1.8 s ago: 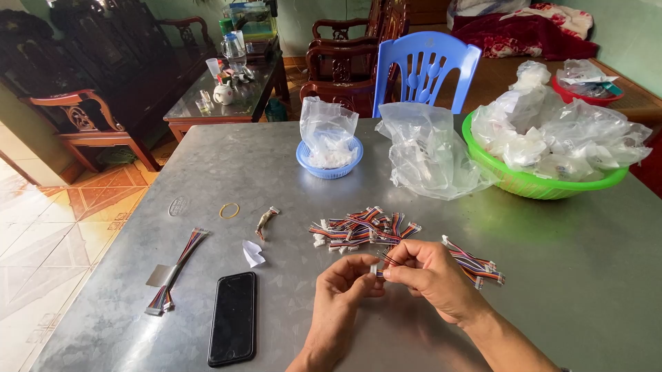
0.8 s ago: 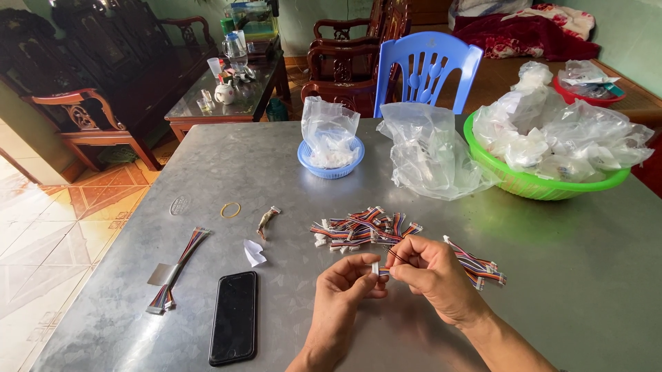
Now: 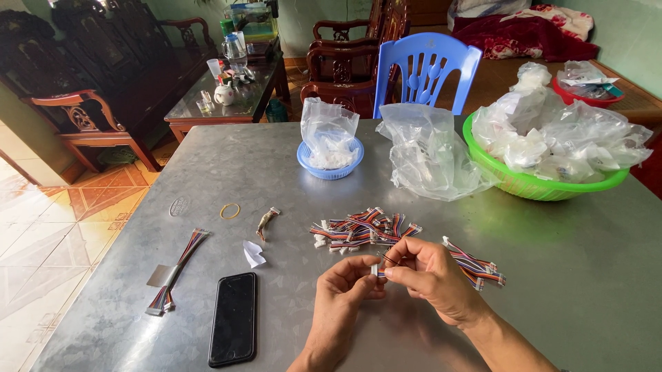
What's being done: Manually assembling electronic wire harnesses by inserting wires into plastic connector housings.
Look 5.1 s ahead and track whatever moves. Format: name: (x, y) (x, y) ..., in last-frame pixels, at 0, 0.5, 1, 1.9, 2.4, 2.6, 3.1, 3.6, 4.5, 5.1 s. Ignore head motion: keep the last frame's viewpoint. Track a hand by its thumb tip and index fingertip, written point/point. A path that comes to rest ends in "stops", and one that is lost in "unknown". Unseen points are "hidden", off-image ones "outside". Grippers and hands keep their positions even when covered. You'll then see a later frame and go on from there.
multicolored wire harness with white connectors: (383, 273) (382, 274) (383, 271) (385, 272) (383, 270) (384, 272) (383, 271) (382, 273) (422, 263) hidden
left hand: (375, 278)/(380, 261) (374, 267)/(378, 271) (375, 275)/(379, 260) (374, 276)/(381, 260) (375, 272)/(380, 262) (374, 272)/(380, 260) (373, 271)/(382, 260) (373, 272)/(383, 261) (355, 287)/(360, 263) (356, 287)/(371, 274)
right hand: (387, 272)/(389, 272) (383, 274)/(388, 275) (393, 270)/(398, 273) (389, 262)/(394, 268) (392, 268)/(400, 274) (393, 269)/(401, 274) (391, 269)/(401, 274) (388, 270)/(396, 275) (411, 258)/(412, 242) (400, 262)/(392, 267)

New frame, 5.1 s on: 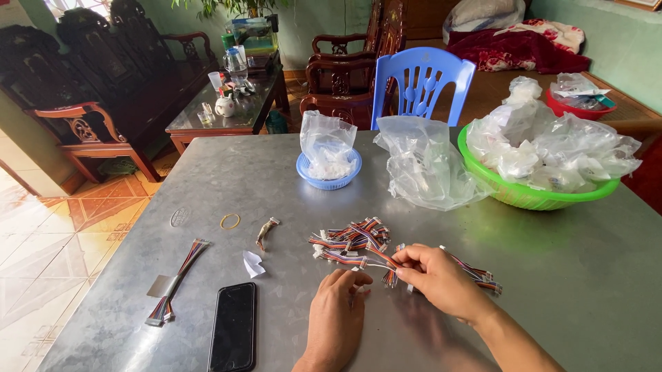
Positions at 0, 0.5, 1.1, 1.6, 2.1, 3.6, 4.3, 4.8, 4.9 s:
multicolored wire harness with loose ends: (385, 257) (392, 256) (383, 260) (382, 265) (392, 276) (417, 252) (413, 253) (408, 258) (407, 257)
multicolored wire harness with loose ends: hidden hidden (371, 260) (373, 261) (373, 261) (373, 261) (382, 275) (383, 258) (383, 258)
left hand: (355, 297)/(369, 284) (381, 292)/(380, 288) (377, 288)/(381, 290) (388, 295)/(393, 298) (394, 300)/(396, 307) (354, 296)/(361, 281) (362, 293)/(359, 292) (358, 289)/(360, 279) (376, 299)/(375, 286)
right hand: (398, 272)/(390, 277) (384, 277)/(382, 273) (377, 280)/(375, 282) (377, 281)/(386, 292) (385, 269)/(391, 276) (403, 245)/(405, 252) (401, 247)/(400, 253) (393, 256)/(394, 265) (393, 256)/(399, 263)

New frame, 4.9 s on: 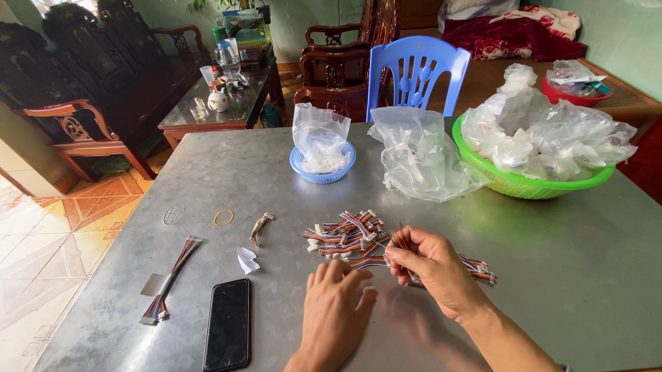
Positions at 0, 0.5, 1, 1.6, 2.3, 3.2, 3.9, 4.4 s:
multicolored wire harness with loose ends: (402, 249) (391, 261) (388, 265) stops
small white plastic connector housing: (368, 289) (362, 266) (362, 267) stops
left hand: (372, 292)/(371, 279) (361, 270)/(363, 264) (360, 271)/(363, 257) (363, 271)/(366, 257) (362, 276)/(366, 265) (365, 270)/(366, 274) (368, 271)/(366, 276) (364, 276)/(367, 263)
right hand: (388, 249)/(394, 255) (380, 267)/(381, 272) (381, 275)/(374, 277) (379, 273)/(381, 279) (375, 275)/(379, 278) (373, 276)/(381, 277) (373, 275)/(381, 277) (380, 273)/(387, 275)

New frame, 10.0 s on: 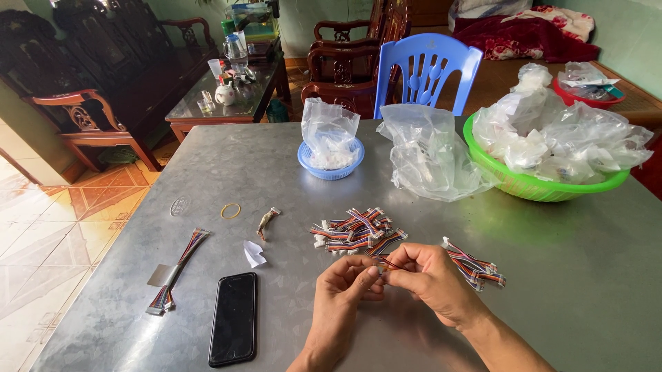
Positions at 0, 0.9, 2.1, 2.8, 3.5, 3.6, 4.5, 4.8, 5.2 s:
right hand: (382, 273)/(390, 279) (382, 272)/(390, 275) (386, 271)/(391, 277) (383, 268)/(389, 273) (391, 269)/(396, 276) (389, 268)/(395, 276) (386, 269)/(392, 273) (388, 261)/(393, 275) (385, 269)/(387, 276)

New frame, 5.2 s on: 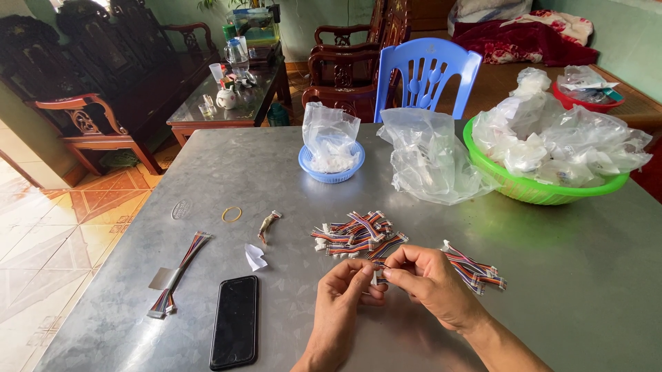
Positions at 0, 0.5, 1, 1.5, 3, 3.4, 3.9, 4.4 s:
right hand: (386, 273)/(388, 280) (385, 274)/(391, 277) (393, 272)/(396, 279) (388, 272)/(393, 278) (395, 275)/(401, 282) (391, 276)/(398, 282) (388, 274)/(398, 281) (387, 268)/(392, 273)

